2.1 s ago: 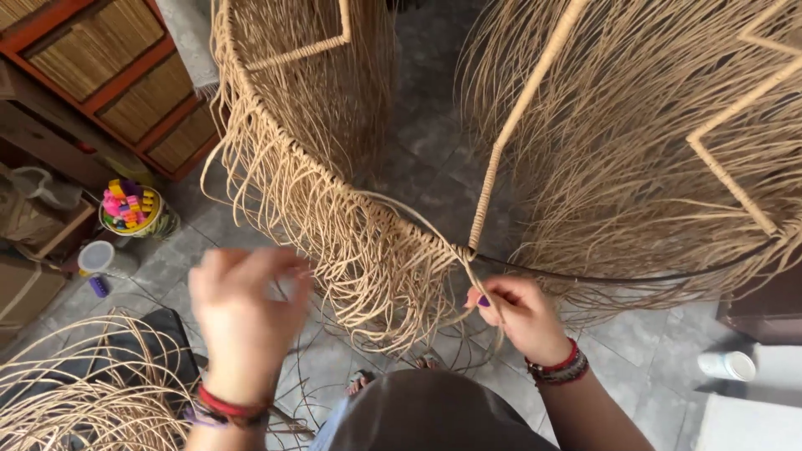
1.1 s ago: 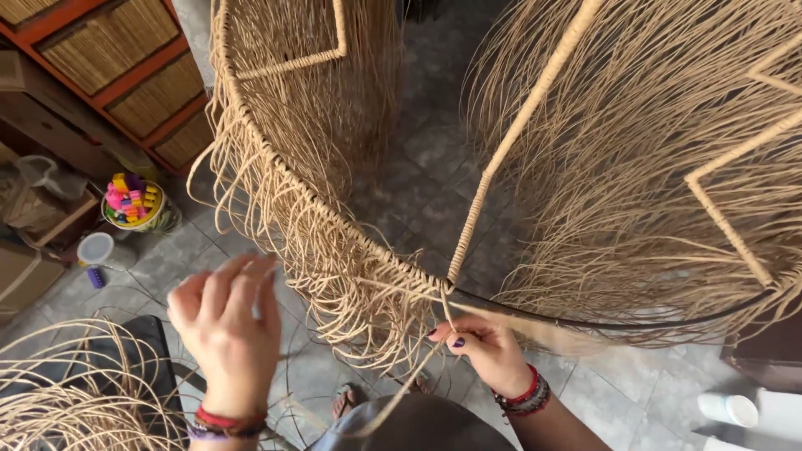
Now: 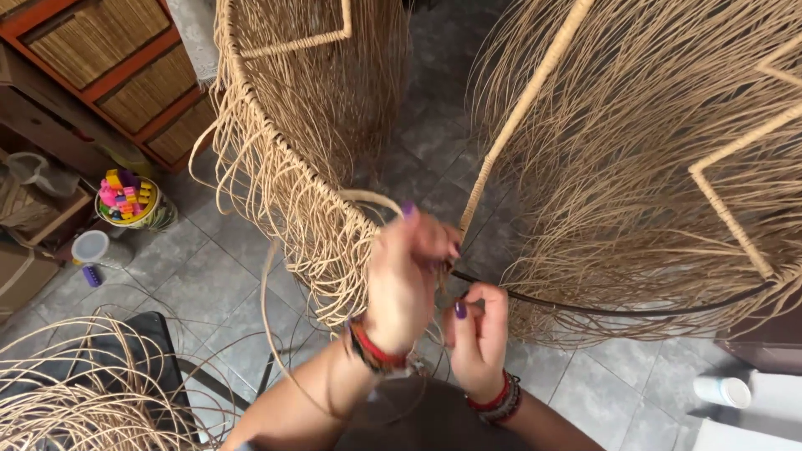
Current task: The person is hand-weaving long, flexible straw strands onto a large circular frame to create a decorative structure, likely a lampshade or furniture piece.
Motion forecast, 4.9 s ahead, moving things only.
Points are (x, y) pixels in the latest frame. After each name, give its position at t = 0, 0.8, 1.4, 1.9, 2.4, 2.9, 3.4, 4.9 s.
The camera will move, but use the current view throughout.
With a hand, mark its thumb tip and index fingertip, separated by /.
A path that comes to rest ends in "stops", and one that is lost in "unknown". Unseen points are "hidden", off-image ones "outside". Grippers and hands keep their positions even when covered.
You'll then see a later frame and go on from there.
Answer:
long tan straw strand: (395, 210) (430, 277) (321, 307) (353, 335) (404, 334) hidden hidden hidden
left hand: (408, 216)/(424, 261) (363, 165)/(370, 205) (340, 310)/(360, 352) (419, 327)/(423, 333) (393, 321)/(421, 292) (295, 384)/(327, 350) outside outside
right hand: (461, 314)/(461, 311) (435, 330)/(421, 332) (420, 340)/(423, 329) (444, 289)/(451, 286) (440, 303)/(438, 263) (406, 379)/(384, 346) outside outside

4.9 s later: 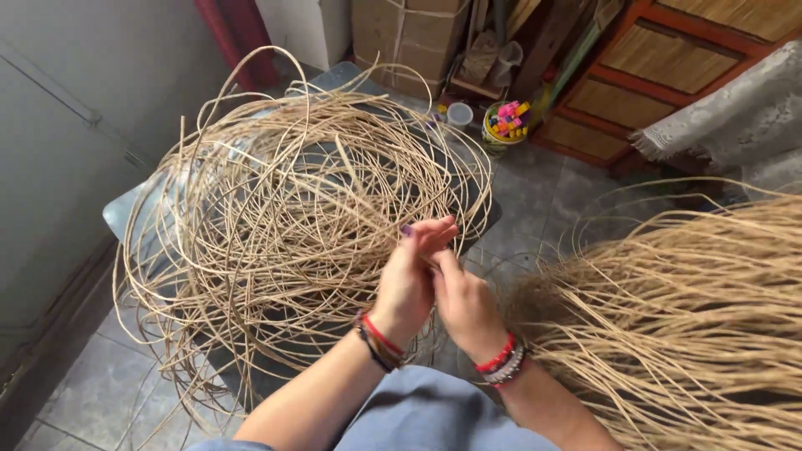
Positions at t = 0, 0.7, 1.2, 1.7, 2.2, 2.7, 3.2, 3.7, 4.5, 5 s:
long tan straw strand: (401, 234) (414, 260) (360, 224) (403, 253) (426, 259) (466, 275) (486, 292) (529, 323) outside outside
left hand: (405, 224)/(438, 222) (326, 190)/(341, 195) (332, 195)/(349, 200) (358, 203)/(368, 214) (397, 220)/(407, 230) (406, 224)/(418, 239) (444, 245)/(455, 261) (469, 277)/(471, 293) outside outside
right hand: (441, 278)/(433, 259) (481, 300)/(477, 319) (453, 298)/(436, 271) (456, 292)/(446, 298) (452, 289)/(438, 280) (488, 306)/(477, 326) (512, 337)/(498, 331) (599, 388)/(576, 376) outside outside

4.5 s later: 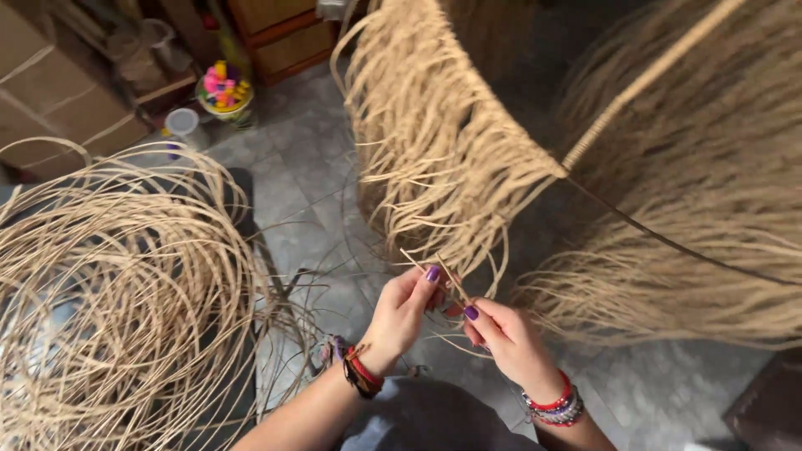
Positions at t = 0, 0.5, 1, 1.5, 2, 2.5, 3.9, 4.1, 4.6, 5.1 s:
long tan straw strand: (451, 286) (518, 306) (531, 325) (554, 314) (543, 334) (541, 334) (610, 258) (671, 239) (627, 236) (626, 291)
left hand: (436, 272)/(458, 286) (529, 303)/(551, 305) (445, 222)/(434, 256) (466, 280)/(464, 281) (484, 319)/(501, 325) (518, 333)/(530, 320) (548, 261)/(547, 246) (605, 283)/(605, 280) (591, 257)/(585, 255) (663, 262)/(665, 260)
right hand: (469, 308)/(465, 333) (523, 332)/(513, 348) (610, 388)/(593, 392) (647, 396)/(627, 391) (582, 365)/(573, 375) (560, 338)/(551, 343) (679, 293)/(669, 279) (727, 258)/(715, 246) (649, 263)/(678, 227) (633, 293)/(635, 307)

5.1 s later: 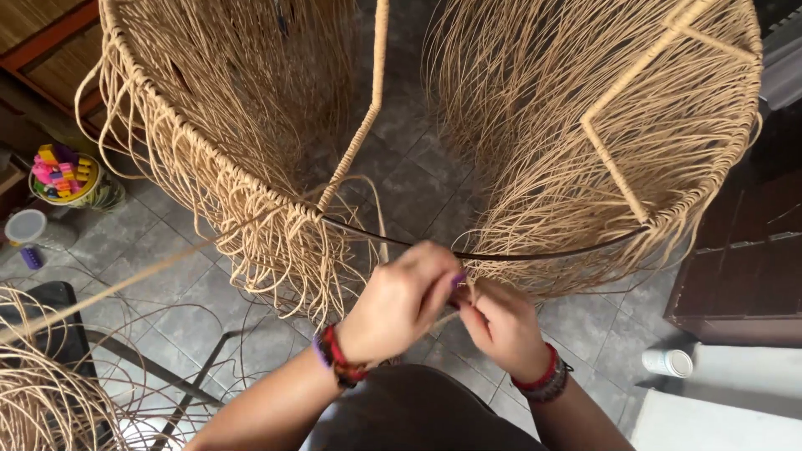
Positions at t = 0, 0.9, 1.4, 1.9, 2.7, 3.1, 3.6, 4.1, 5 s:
long tan straw strand: (445, 313) (411, 246) (407, 250) (401, 273) (388, 276) (387, 288) (386, 249) (391, 253) (383, 259)
left hand: (453, 282)/(458, 276) (286, 276)/(292, 284) (255, 263)/(260, 248) (285, 257)/(297, 250) (272, 282)/(278, 278) (385, 306)/(411, 285) (366, 186)/(375, 198) (325, 147)/(338, 207) (348, 305)/(365, 309)
right hand: (465, 303)/(474, 315) (458, 290)/(446, 295) (443, 293)/(436, 284) (427, 305)/(423, 296) (418, 300)/(403, 295) (418, 304)/(404, 300) (403, 291)/(402, 288) (399, 281)/(399, 326) (388, 323)/(383, 329)

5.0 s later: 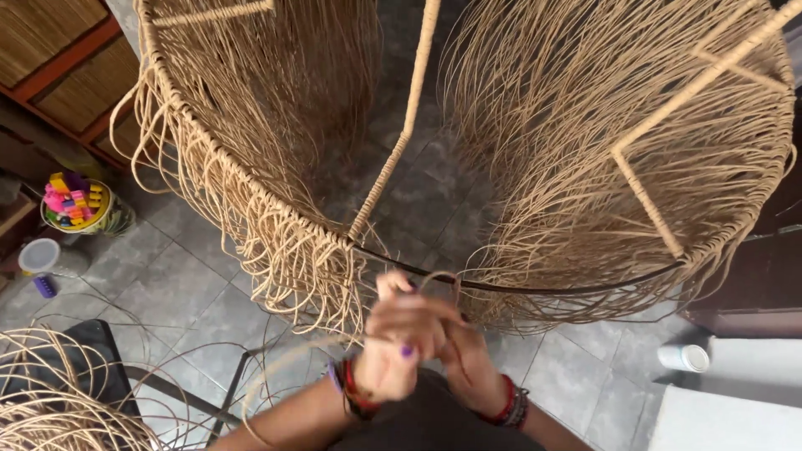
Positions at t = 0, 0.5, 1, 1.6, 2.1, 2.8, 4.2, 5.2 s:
long tan straw strand: (432, 282) (427, 311) (248, 290) (387, 299) hidden hidden hidden hidden
left hand: (418, 336)/(427, 335) (375, 311)/(377, 355) (281, 290)/(292, 306) (357, 326)/(392, 274) (289, 354)/(300, 322) outside outside outside
right hand: (436, 343)/(431, 349) (457, 288)/(468, 286) (472, 278)/(482, 277) (475, 291)/(478, 256) (415, 342)/(398, 315) outside outside outside

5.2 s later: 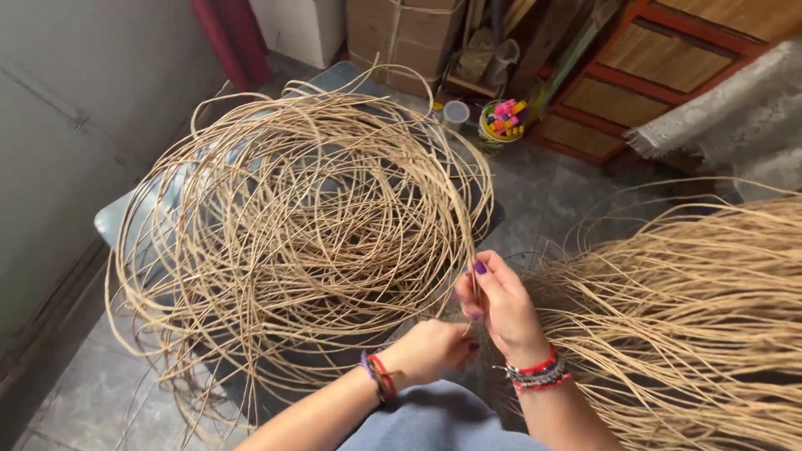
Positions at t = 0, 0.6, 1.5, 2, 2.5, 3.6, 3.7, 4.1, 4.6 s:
long tan straw strand: (474, 294) (507, 257) (584, 330) (558, 342) (602, 368) outside outside outside outside
left hand: (471, 347)/(471, 346) (463, 306)/(472, 311) (500, 244)/(511, 266) (524, 316)/(539, 289) (584, 431)/(582, 433) outside outside outside outside
right hand: (477, 268)/(470, 277) (544, 296)/(530, 303) (580, 354)/(571, 365) (577, 351)/(568, 365) (616, 376)/(602, 380) outside outside outside outside

